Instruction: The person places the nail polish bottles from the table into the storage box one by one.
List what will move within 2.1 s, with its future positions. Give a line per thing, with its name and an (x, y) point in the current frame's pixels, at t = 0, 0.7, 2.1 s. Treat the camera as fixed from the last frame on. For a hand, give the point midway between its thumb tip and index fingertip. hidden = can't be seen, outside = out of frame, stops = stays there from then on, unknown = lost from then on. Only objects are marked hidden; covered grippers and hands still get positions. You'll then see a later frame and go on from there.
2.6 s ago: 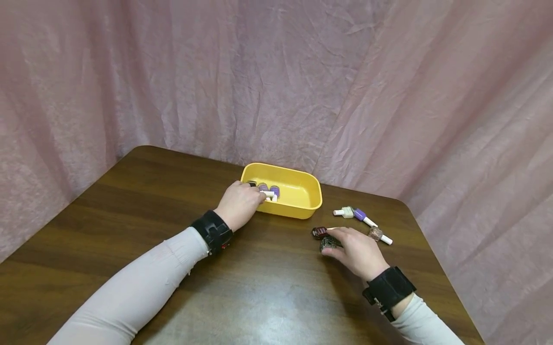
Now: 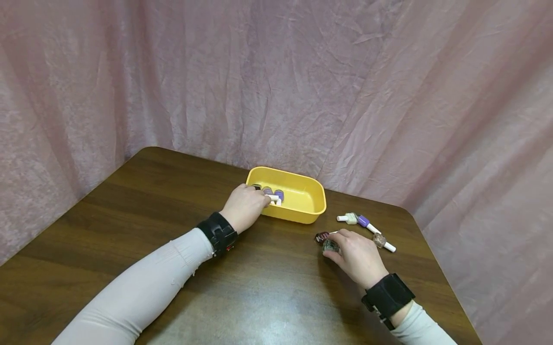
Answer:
silver glitter nail polish bottle: (331, 246) (331, 231) (309, 201)
right hand: (322, 245) (322, 231) (304, 202)

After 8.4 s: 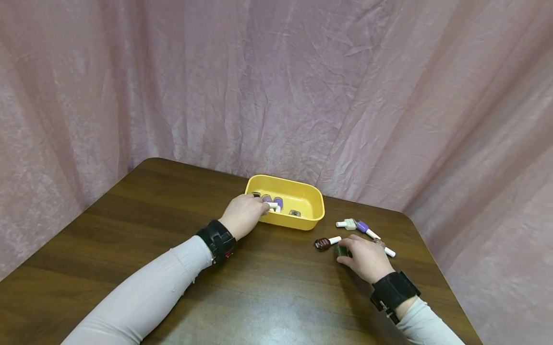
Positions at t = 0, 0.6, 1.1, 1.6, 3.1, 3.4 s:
green nail polish bottle with black cap: (342, 251) (342, 250) (340, 241) (336, 235) (318, 211) (313, 207)
right hand: (336, 251) (335, 251) (332, 242) (328, 236) (310, 213) (306, 211)

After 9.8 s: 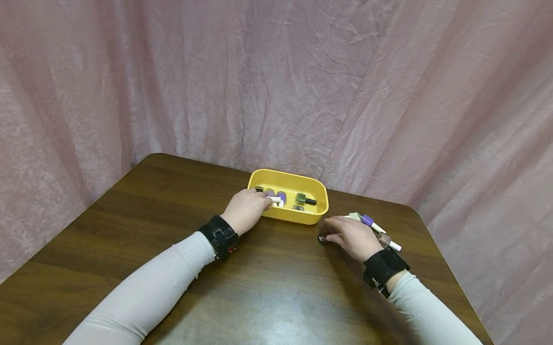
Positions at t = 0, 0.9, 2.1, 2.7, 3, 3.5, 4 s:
dark red nail polish bottle with white cap: (324, 238) (327, 237) (327, 238) (328, 234) (327, 230) (321, 218) (312, 207)
right hand: (323, 228) (323, 237) (323, 238) (323, 235) (322, 231) (316, 220) (307, 211)

